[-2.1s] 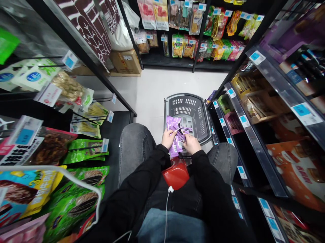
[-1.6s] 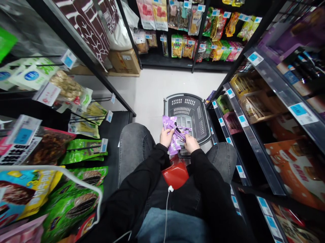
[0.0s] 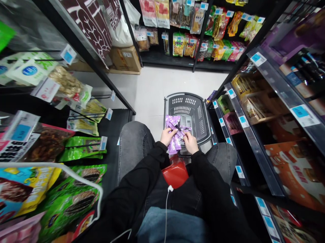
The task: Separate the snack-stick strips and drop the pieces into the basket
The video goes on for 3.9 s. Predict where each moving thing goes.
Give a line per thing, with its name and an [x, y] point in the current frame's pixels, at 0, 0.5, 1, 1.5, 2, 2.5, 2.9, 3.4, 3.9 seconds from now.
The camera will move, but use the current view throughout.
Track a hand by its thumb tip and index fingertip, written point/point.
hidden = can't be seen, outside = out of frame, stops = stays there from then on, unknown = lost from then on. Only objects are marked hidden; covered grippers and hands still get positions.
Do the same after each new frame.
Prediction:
purple snack-stick strip: [174, 134] [170, 133] [174, 134] [170, 132] [167, 132] [167, 132] [169, 132] [178, 135] [176, 135]
purple snack stick: [181, 133] [177, 133] [181, 133] [183, 140] [182, 137] [182, 131] [191, 132] hidden hidden
left hand: [177, 129]/[177, 132] [172, 126]/[173, 129] [179, 130]/[179, 130] [172, 127]/[173, 128] [170, 125]/[170, 127] [169, 124]/[169, 126] [171, 128]/[171, 121] [181, 133]/[177, 120] [180, 131]/[180, 129]
right hand: [185, 135]/[182, 135] [182, 136]/[184, 139] [181, 137]/[183, 138] [185, 141]/[186, 143] [190, 142]/[185, 140] [194, 133]/[193, 131] [202, 134]/[200, 132] [183, 136]/[185, 135] [184, 135]/[183, 133]

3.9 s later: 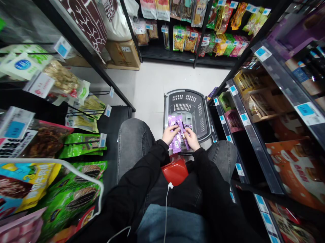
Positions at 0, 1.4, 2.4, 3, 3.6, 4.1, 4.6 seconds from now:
left hand: [180, 129]/[180, 127] [180, 129]/[179, 134] [181, 130]/[182, 136] [183, 131]/[183, 137] [184, 131]/[185, 132] [175, 126]/[176, 125] [172, 124]/[173, 124]
right hand: [184, 132]/[183, 131] [182, 133]/[181, 130] [183, 131]/[184, 131] [186, 130]/[186, 132] [185, 132]/[184, 137] [181, 135]/[180, 136] [181, 140]/[178, 135]

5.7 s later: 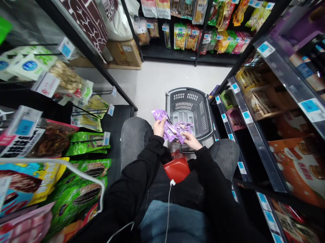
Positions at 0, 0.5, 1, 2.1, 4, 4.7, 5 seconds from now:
purple snack-stick strip: [167, 126] [167, 126] [174, 127] [167, 126] [178, 133] [180, 133] [181, 135]
purple snack stick: [176, 132] [177, 131] [183, 133] [181, 128] hidden hidden hidden
left hand: [165, 118]/[165, 123] [165, 118]/[166, 122] [176, 122]/[177, 121] [168, 119]/[169, 123] [182, 127]/[181, 132] [182, 129]/[181, 134] [183, 130]/[181, 135]
right hand: [182, 142]/[177, 137] [182, 134]/[180, 134] [184, 133]/[185, 138] [190, 133]/[188, 130] [183, 131]/[184, 126] [185, 131]/[186, 132] [185, 130]/[186, 131]

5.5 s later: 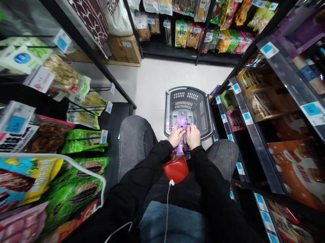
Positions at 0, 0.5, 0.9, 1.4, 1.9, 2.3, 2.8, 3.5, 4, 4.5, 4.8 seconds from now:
purple snack-stick strip: [181, 133] [184, 136] [177, 132] [176, 132] [173, 129] [170, 128] [173, 127] [177, 130] [169, 127] stops
purple snack stick: hidden hidden hidden hidden [182, 131] [179, 130] [182, 127] [185, 129] [179, 128] [182, 129] [185, 125]
left hand: [184, 131]/[184, 134] [187, 132]/[188, 136] [180, 125]/[180, 129] [178, 125]/[177, 130] [174, 123]/[173, 128] [169, 120]/[170, 126] [172, 119]/[172, 123] [181, 125]/[181, 126] [171, 119]/[171, 122] [169, 117]/[169, 120] [172, 118]/[172, 119]
right hand: [188, 128]/[187, 130] [188, 127]/[189, 130] [183, 132]/[184, 127] [187, 137]/[183, 132] [188, 137]/[185, 133] [188, 137]/[183, 133] [185, 130]/[184, 132] [186, 130]/[184, 131] [184, 132]/[184, 133] [191, 135]/[187, 131] [199, 126]/[197, 124]

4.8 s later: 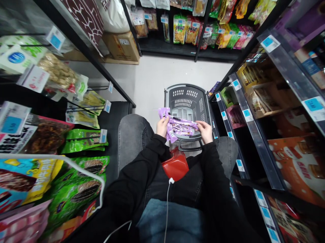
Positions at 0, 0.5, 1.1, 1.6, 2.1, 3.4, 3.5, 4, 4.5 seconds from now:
purple snack-stick strip: [168, 125] [173, 125] [174, 125] [176, 127] [176, 129] [178, 131] [179, 129] [179, 130] [181, 130]
left hand: [170, 116]/[171, 118] [177, 121]/[173, 111] [176, 120]/[172, 112] [180, 123]/[178, 117] [180, 124]/[178, 126] [182, 126]/[181, 132] [182, 126]/[182, 132] [182, 125]/[181, 131] [184, 128]/[185, 131]
right hand: [198, 124]/[196, 122] [199, 125]/[200, 122] [180, 132]/[181, 128] [180, 132]/[180, 130] [181, 130]/[183, 127] [184, 128]/[184, 129] [185, 128]/[185, 130] [184, 128]/[185, 130] [186, 126]/[187, 127]

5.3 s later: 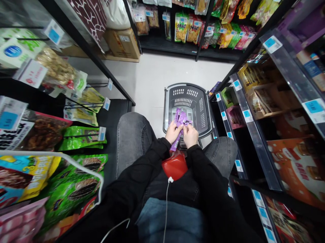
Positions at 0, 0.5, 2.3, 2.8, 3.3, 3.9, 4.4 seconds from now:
purple snack-stick strip: [178, 128] [171, 124] [164, 120] [167, 120] [171, 121] [175, 124] [168, 123]
left hand: [182, 125]/[183, 129] [172, 117]/[174, 121] [162, 113]/[165, 115] [168, 114]/[170, 115] [173, 116]/[174, 117] [180, 124]/[178, 124] unknown
right hand: [184, 126]/[185, 130] [183, 131]/[181, 129] [186, 128]/[187, 127] [183, 130]/[184, 129] [179, 131]/[181, 134] [182, 129]/[183, 132] [180, 134]/[176, 128]

